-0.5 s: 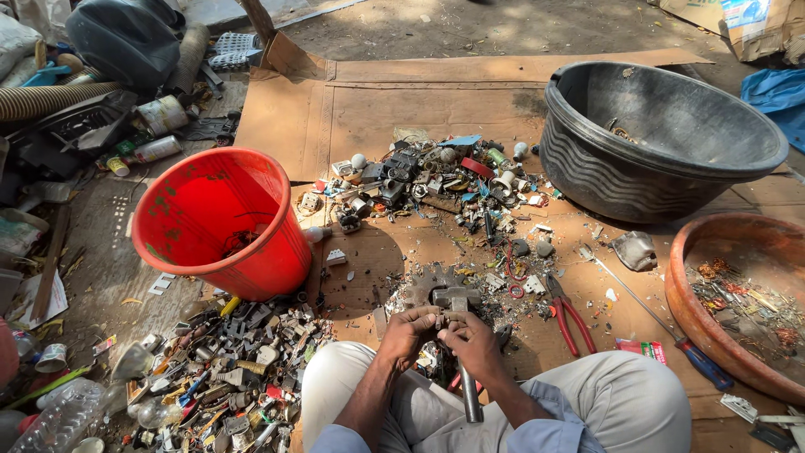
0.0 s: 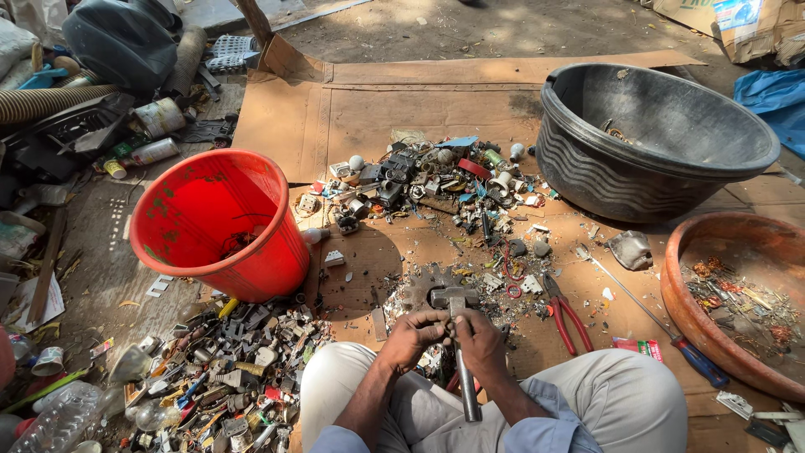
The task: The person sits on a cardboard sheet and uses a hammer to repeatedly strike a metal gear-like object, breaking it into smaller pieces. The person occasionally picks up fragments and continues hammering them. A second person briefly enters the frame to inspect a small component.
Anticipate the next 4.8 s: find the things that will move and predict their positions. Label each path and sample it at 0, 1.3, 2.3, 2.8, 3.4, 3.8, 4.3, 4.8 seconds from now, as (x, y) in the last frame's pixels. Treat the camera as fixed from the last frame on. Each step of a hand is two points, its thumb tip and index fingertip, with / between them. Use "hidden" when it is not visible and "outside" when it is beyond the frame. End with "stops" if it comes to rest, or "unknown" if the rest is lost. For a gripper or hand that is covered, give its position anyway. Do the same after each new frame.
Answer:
red-handled pliers with dark jaws: hidden (469, 353) (469, 353) (469, 353) (469, 353) (493, 367) (450, 351) (434, 361)
small metal scrap component: (447, 323) (436, 325) hidden hidden hidden hidden hidden (403, 312)
left hand: (442, 327)/(449, 318) (428, 314)/(433, 321) (387, 267)/(392, 269) (390, 265)/(394, 271) (390, 301)/(396, 297) (392, 312)/(393, 307) (388, 303)/(391, 303) (392, 303)/(393, 304)
right hand: (460, 318)/(459, 312) (446, 326)/(444, 321) (460, 306)/(456, 306) (482, 293)/(480, 291) (483, 361)/(496, 349) (499, 338)/(519, 333) (469, 342)/(456, 336) (429, 382)/(420, 356)

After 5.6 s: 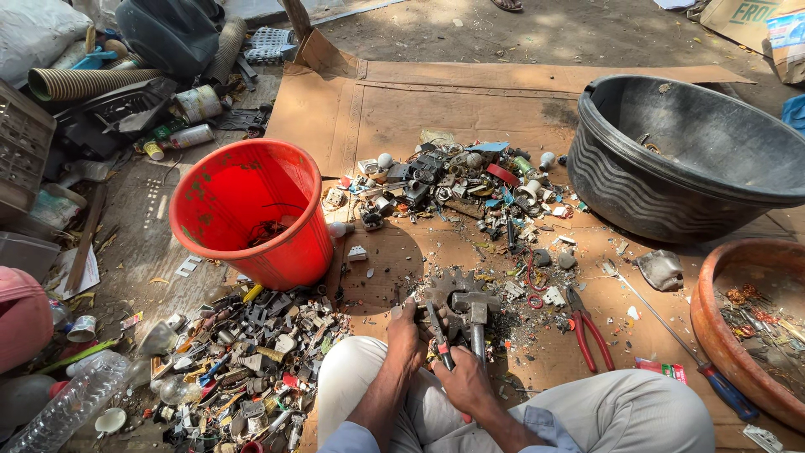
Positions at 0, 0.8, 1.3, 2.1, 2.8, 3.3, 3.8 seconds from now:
red-handled pliers with dark jaws: (445, 354) (439, 348) (441, 346) (444, 345) (447, 361) (447, 364) (462, 352)
left hand: (408, 299)/(427, 304) (399, 298)/(418, 295) (406, 298)/(423, 301) (405, 295)/(423, 298) (411, 298)/(413, 288) (423, 302)/(427, 295) (428, 302)/(436, 308)
right hand: (434, 360)/(443, 358) (432, 362)/(433, 351) (433, 358)/(437, 356) (436, 355)/(441, 355) (440, 376)/(444, 379) (441, 378)/(447, 386) (462, 372)/(477, 371)

